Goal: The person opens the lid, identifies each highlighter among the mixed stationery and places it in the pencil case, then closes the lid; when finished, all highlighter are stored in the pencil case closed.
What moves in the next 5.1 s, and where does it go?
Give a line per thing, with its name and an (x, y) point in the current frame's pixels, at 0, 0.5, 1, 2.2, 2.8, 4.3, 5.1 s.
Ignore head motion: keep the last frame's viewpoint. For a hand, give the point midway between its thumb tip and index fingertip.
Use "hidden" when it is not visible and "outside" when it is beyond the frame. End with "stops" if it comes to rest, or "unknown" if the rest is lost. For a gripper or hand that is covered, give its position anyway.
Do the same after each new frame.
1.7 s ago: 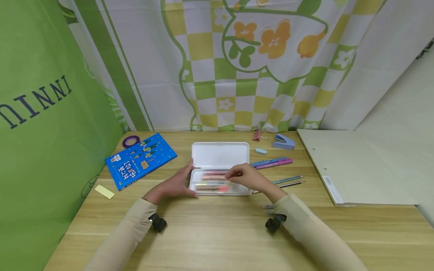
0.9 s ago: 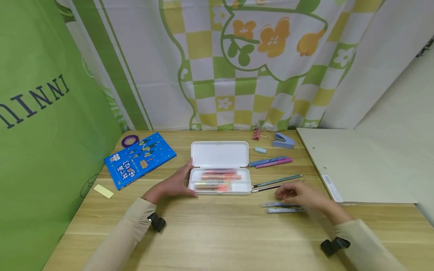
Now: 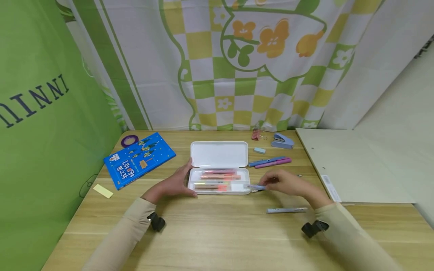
pale blue highlighter: (260, 187) (219, 173) stops
light gray highlighter: (286, 210) (286, 210) (286, 210) (286, 210) (285, 210) (212, 183) (212, 183)
right hand: (264, 186) (227, 172) (221, 173) (270, 185) (284, 207) (215, 182) (249, 152)

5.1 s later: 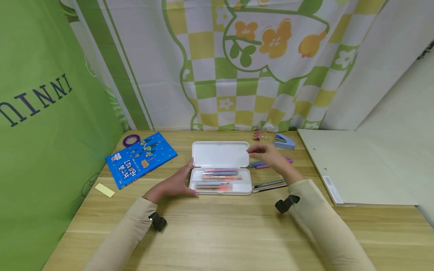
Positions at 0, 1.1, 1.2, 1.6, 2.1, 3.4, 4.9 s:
right hand: (251, 153) (251, 151) (251, 151) (253, 160) (248, 176) stops

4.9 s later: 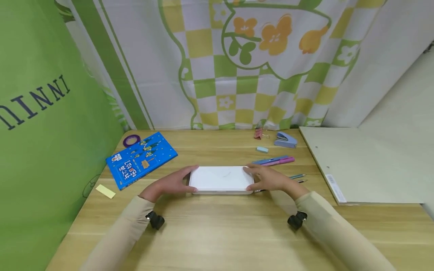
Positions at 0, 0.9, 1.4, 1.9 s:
left hand: (202, 177) (199, 165) stops
right hand: (247, 177) (242, 183) (227, 183) (229, 186)

